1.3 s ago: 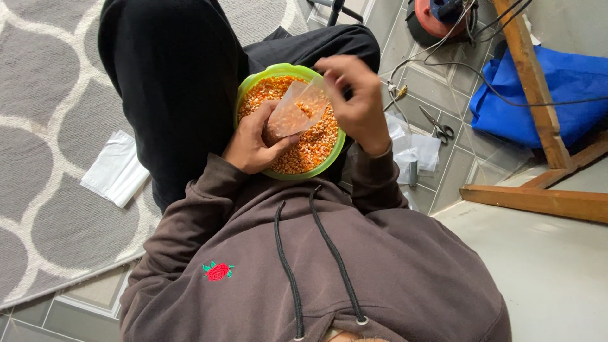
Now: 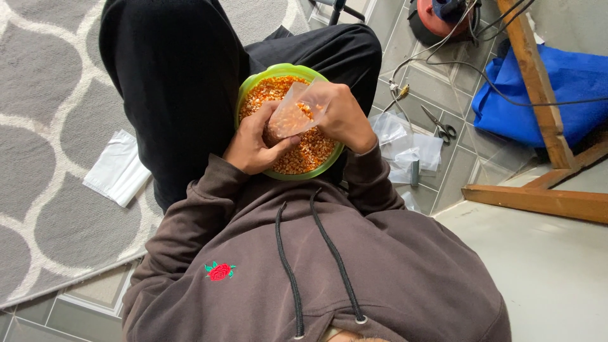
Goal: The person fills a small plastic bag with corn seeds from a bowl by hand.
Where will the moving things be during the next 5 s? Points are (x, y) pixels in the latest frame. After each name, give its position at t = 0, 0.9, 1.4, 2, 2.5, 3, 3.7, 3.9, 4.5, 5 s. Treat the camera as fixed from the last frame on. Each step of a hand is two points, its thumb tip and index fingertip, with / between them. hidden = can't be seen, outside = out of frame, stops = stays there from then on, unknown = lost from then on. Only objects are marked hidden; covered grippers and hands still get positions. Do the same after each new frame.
right hand: (301, 106)/(300, 106) (318, 98)/(317, 92) (467, 328)/(440, 326) (416, 223)/(415, 230) (398, 189)/(407, 208) (310, 120)/(309, 113) (300, 118)/(297, 117) (304, 108)/(303, 111) (307, 109)/(307, 104) (305, 120)/(305, 112)

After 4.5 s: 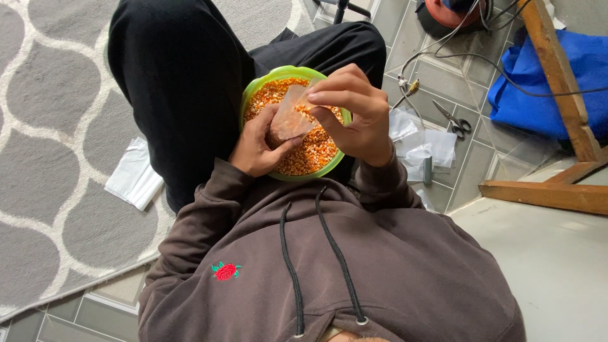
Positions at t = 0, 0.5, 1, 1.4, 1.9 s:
right hand: (309, 106)/(309, 101) (312, 118)/(312, 110) (314, 115)/(312, 115) (305, 95)/(305, 96) (314, 94)/(312, 83)

